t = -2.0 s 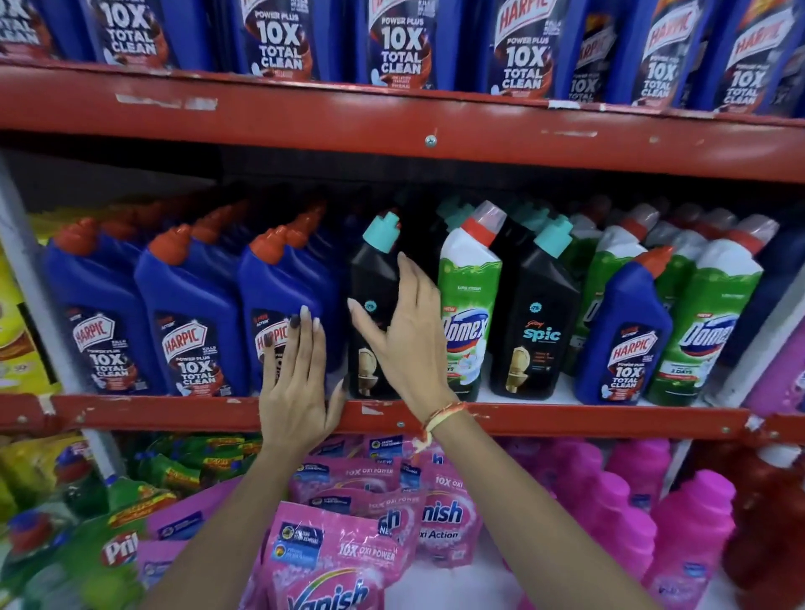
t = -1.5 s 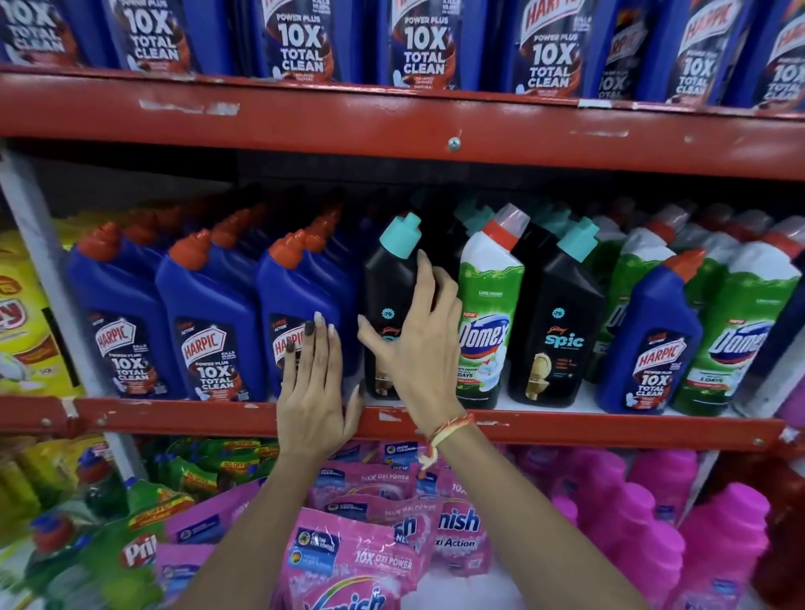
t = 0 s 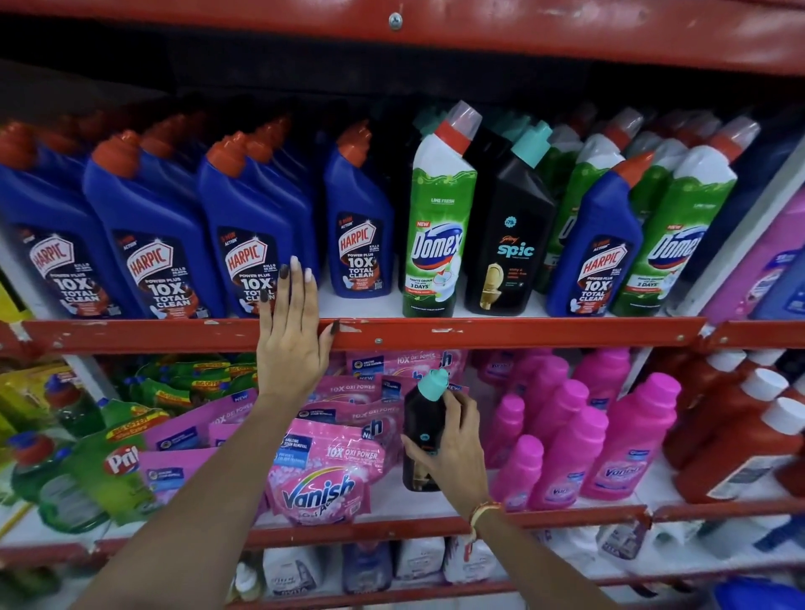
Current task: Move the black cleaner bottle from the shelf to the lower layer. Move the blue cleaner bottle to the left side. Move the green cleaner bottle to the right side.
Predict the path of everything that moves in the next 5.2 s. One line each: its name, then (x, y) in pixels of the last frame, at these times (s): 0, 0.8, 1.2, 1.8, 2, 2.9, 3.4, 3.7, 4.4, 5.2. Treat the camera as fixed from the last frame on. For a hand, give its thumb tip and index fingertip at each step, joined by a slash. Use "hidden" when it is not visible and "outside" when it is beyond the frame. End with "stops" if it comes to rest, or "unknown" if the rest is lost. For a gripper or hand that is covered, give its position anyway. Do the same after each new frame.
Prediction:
black Spic cleaner bottle with teal cap: (425, 434) (434, 445) stops
blue Harpic cleaner bottle with orange cap: (597, 245) (597, 245) (597, 245) (598, 241) (598, 242) (372, 212) (356, 236) (356, 237) stops
right hand: (402, 436)/(437, 393) (415, 440)/(453, 398) (517, 296)/(545, 278) (561, 250)/(644, 238) (559, 249)/(646, 242) (333, 228)/(433, 210) (311, 245)/(402, 226) (306, 239)/(397, 221) (332, 248)/(402, 225) (420, 207)/(467, 184)

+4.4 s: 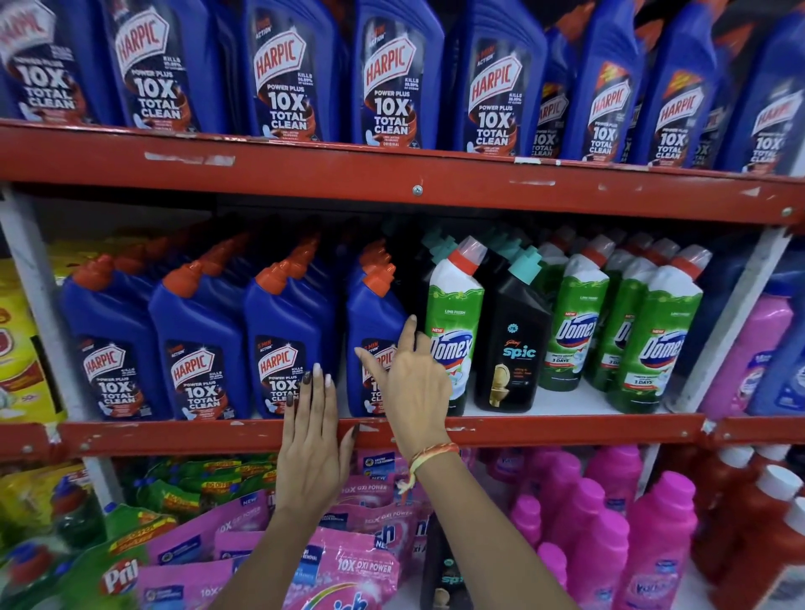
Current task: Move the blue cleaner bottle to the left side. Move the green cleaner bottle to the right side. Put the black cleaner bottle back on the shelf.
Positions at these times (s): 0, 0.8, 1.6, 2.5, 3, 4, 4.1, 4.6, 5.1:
black Spic cleaner bottle with teal cap: (448, 563) (448, 563) (448, 563) (448, 563) (448, 563) (454, 553) (457, 556) (475, 506) (474, 360)
green Domex cleaner bottle: (453, 328) (450, 328) (536, 314) (591, 332) stops
right hand: (355, 353)/(417, 331) (434, 318)/(474, 300) (504, 316)/(554, 302) (563, 328)/(616, 319) (567, 345)/(630, 337) (424, 553)/(476, 539) (426, 553)/(477, 541) (441, 500)/(493, 470) (445, 342)/(516, 322)

